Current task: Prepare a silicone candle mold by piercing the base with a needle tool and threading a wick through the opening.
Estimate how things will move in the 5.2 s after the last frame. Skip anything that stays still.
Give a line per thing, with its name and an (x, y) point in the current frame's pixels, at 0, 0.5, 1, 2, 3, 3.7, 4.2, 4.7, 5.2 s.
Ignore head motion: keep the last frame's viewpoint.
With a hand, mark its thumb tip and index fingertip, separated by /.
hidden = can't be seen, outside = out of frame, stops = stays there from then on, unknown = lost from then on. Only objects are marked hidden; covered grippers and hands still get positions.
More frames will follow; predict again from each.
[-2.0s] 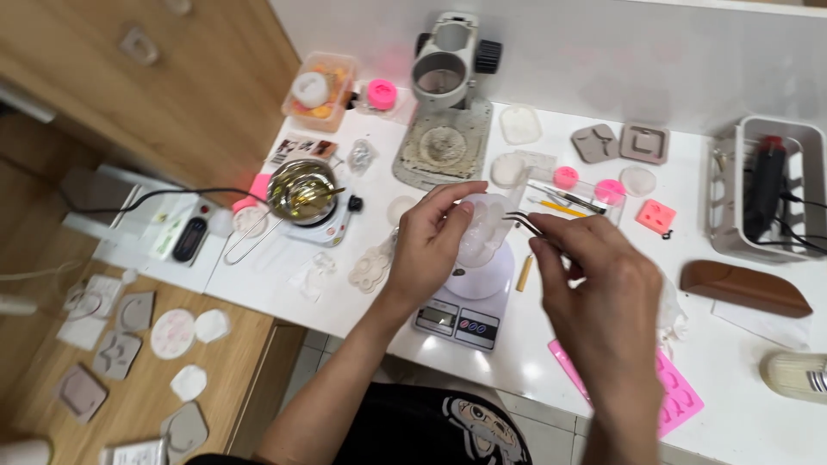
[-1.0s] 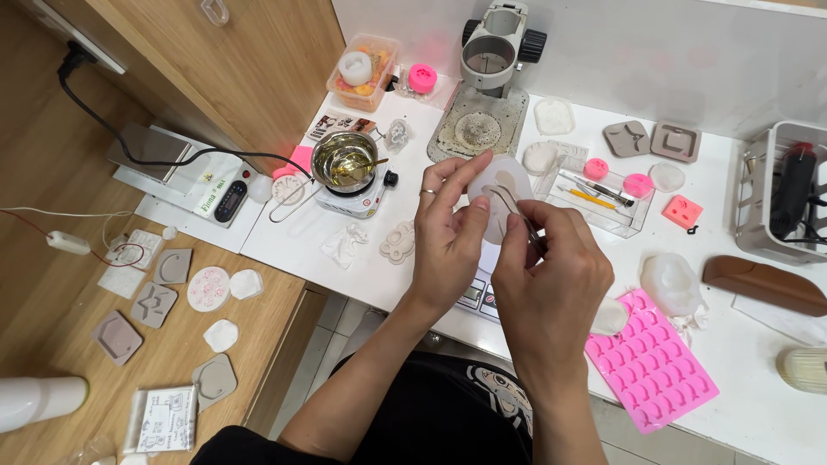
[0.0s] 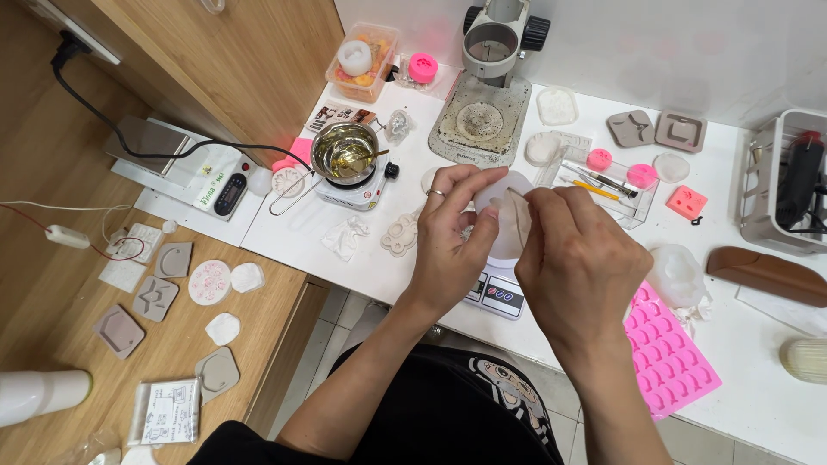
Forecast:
translucent silicone candle mold: (505, 213) (511, 213) (517, 221) (492, 231) (501, 231) (501, 227) stops
curved metal tweezers: (519, 195) (522, 200) (524, 203) (547, 225) (551, 222) (551, 211) (541, 216) (533, 218) hidden
left hand: (493, 215)/(505, 175) (503, 209)/(513, 171) (505, 209)/(523, 174) (507, 241)/(507, 211) (519, 243)/(521, 216) (515, 237)/(517, 211) (511, 226)/(516, 208) (511, 227)/(518, 210) (514, 216)/(513, 200)
right hand: (543, 210)/(535, 195) (546, 207)/(538, 201) (553, 212)/(540, 204) (591, 236)/(569, 219) (594, 213)/(580, 221) (572, 228)/(555, 207) (573, 218)/(564, 206) (576, 227)/(555, 212) (563, 220)/(541, 200)

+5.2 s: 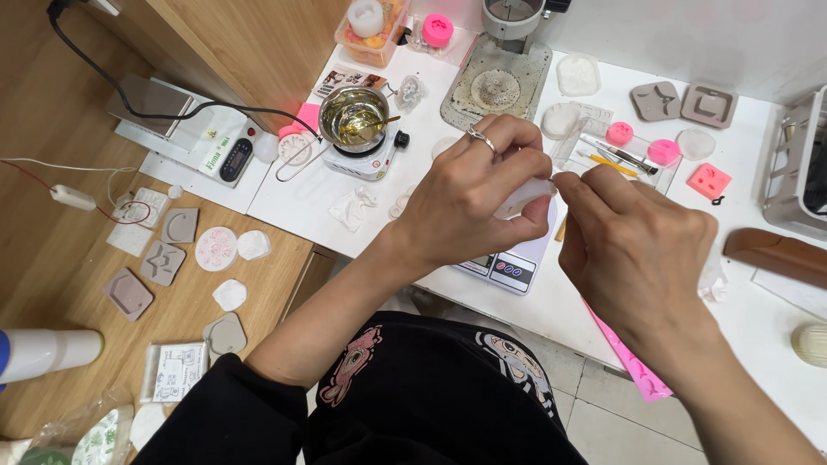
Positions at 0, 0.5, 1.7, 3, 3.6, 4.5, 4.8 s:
translucent silicone candle mold: (526, 196) (523, 185) (507, 209) (382, 246) (257, 248) (257, 224) (263, 221)
wooden-handled needle tool: (561, 230) hidden hidden (553, 175) (345, 199) (353, 193) (362, 183)
left hand: (538, 191)/(539, 174) (540, 183)/(541, 160) (494, 187)/(504, 176) (367, 234)/(380, 211) (234, 243)/(242, 228) (238, 219)/(246, 206) (244, 214)/(252, 202)
right hand: (589, 198)/(566, 176) (567, 183)/(556, 168) (569, 216)/(582, 204) (549, 159)/(527, 182) (327, 199)/(333, 201) (355, 209)/(348, 186) (361, 204)/(353, 176)

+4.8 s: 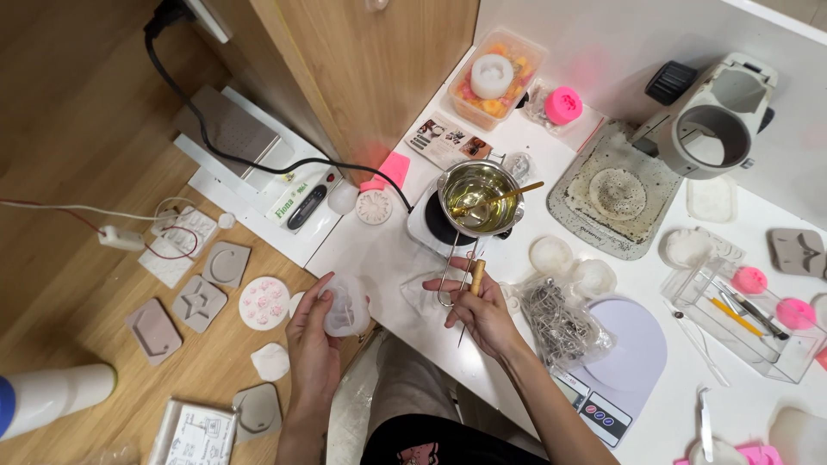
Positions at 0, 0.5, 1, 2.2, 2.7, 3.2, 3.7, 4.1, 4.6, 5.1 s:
translucent silicone candle mold: (344, 306) (381, 277) (468, 262) (496, 264) (519, 268) (728, 420) outside outside outside outside
wooden-handled needle tool: (474, 288) (538, 279) (768, 247) (721, 227) (763, 225) outside outside outside outside outside
steel melting pot with gold spoon: (482, 198) (540, 167) (765, 112) (746, 110) (729, 125) (729, 125) (729, 125) (729, 125) hidden hidden
left hand: (325, 298)/(331, 277) (365, 266)/(372, 245) (457, 250)/(464, 232) (488, 248)/(490, 230) (511, 252)/(516, 230) (738, 406)/(750, 365) outside outside outside outside
right hand: (458, 299)/(450, 261) (513, 292)/(504, 248) (736, 257)/(709, 207) (692, 230)/(684, 191) (750, 216)/(714, 208) outside outside outside outside outside

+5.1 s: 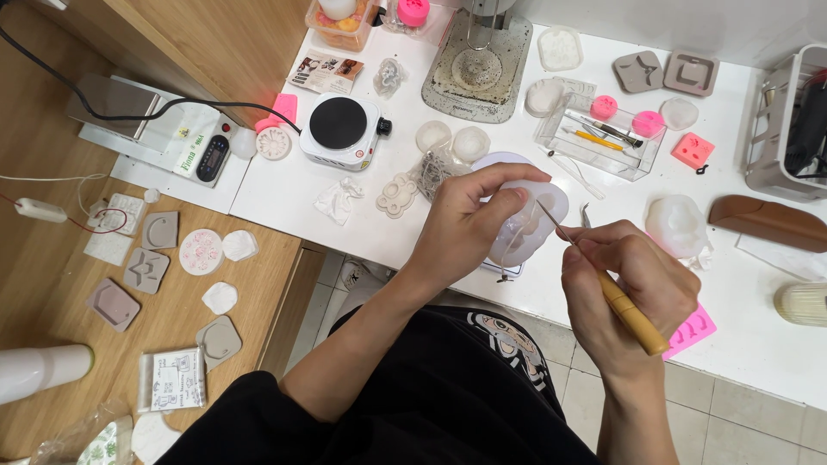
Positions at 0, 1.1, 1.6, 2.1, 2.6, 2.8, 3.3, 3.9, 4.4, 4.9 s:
translucent silicone candle mold: (530, 222) (519, 217) (519, 217) (517, 218) (513, 216) (510, 211) (505, 210) (516, 219) (462, 182) (495, 198)
wooden-handled needle tool: (614, 292) (556, 282) (582, 292) (588, 287) (570, 296) (556, 296) (535, 290) (536, 276) (555, 301) (576, 198)
candle wick with metal tab: (512, 248) (500, 247) (502, 247) (501, 246) (500, 244) (501, 238) (494, 232) (494, 274) (494, 259) (494, 247)
left hand: (516, 199)/(543, 186) (514, 202)/(532, 183) (515, 197)/(533, 182) (511, 198)/(530, 182) (510, 195)/(524, 173) (509, 188)/(524, 167) (503, 193)/(515, 174) (514, 215)/(522, 201) (466, 167)/(445, 148) (501, 198)/(498, 169)
right hand: (571, 252)/(583, 276) (519, 268)/(540, 244) (559, 265)/(573, 272) (563, 261)/(576, 277) (558, 247)/(552, 274) (550, 242)/(541, 268) (530, 237)/(524, 253) (532, 257)/(524, 275) (530, 253)/(545, 252) (571, 215)/(579, 216)

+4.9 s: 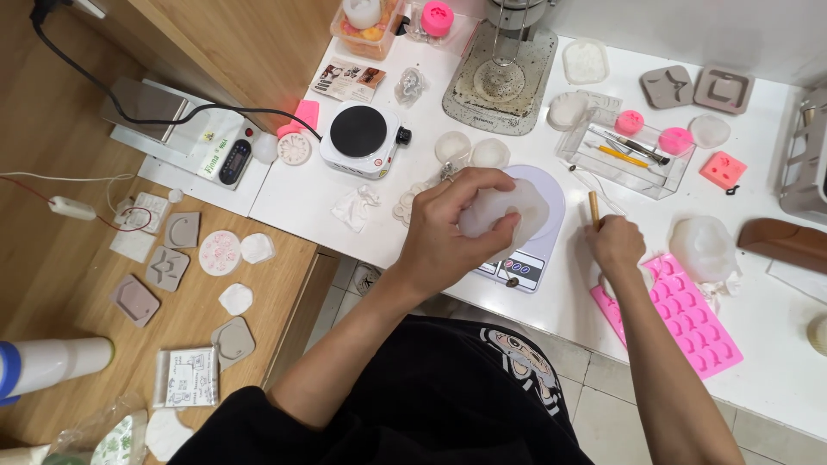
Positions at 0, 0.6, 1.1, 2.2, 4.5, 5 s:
translucent silicone candle mold: (507, 217) (509, 218) (514, 219) (500, 208) (512, 252) (495, 254)
wooden-handled needle tool: (594, 214) (594, 292) (578, 299) (549, 277) (602, 204) (602, 204)
left hand: (513, 218)/(510, 189) (509, 210)/(510, 182) (513, 208)/(511, 187) (502, 195)/(499, 172) unknown
right hand: (588, 231)/(597, 232) (556, 262)/(583, 285) (546, 255)/(559, 276) (530, 230)/(534, 252) (540, 259)/(529, 239) (523, 261)/(511, 240)

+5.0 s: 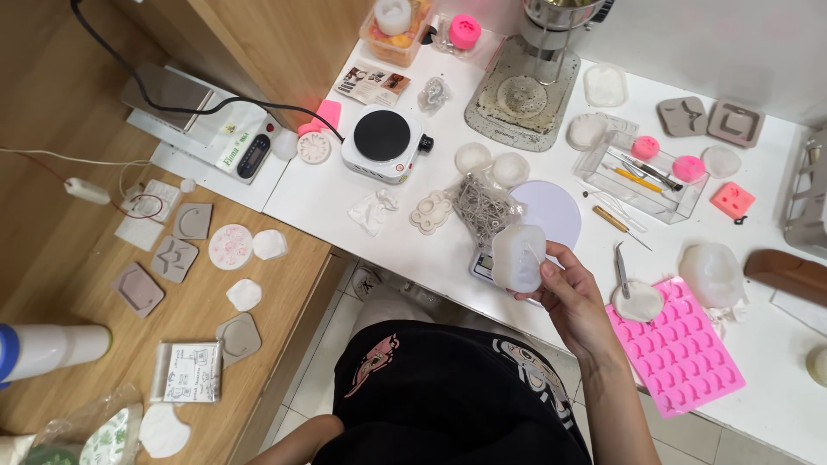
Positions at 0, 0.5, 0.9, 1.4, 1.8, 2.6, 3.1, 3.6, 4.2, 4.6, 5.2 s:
translucent silicone candle mold: (518, 257) (510, 253) (509, 232) (499, 220) (474, 216) (459, 221) (447, 229) (436, 232) (425, 230) (430, 228) (455, 229)
candle wick with metal tab: hidden hidden hidden hidden hidden (481, 243) (471, 252) (462, 254) (450, 251) (453, 250) (476, 254)
clear plastic pipette: (623, 213) (623, 213) (623, 213) (623, 213) (623, 213) (728, 211) (624, 249) (581, 223) (636, 189) hidden hidden
right hand: (548, 265)/(534, 244) (540, 260)/(524, 239) (539, 240)/(525, 233) (600, 235)/(598, 224) (681, 259)/(681, 252) (732, 226)/(742, 223) (684, 211)/(680, 214) (637, 200)/(630, 199) (655, 192)/(661, 188) (683, 229)/(692, 230) (643, 236)/(653, 241)

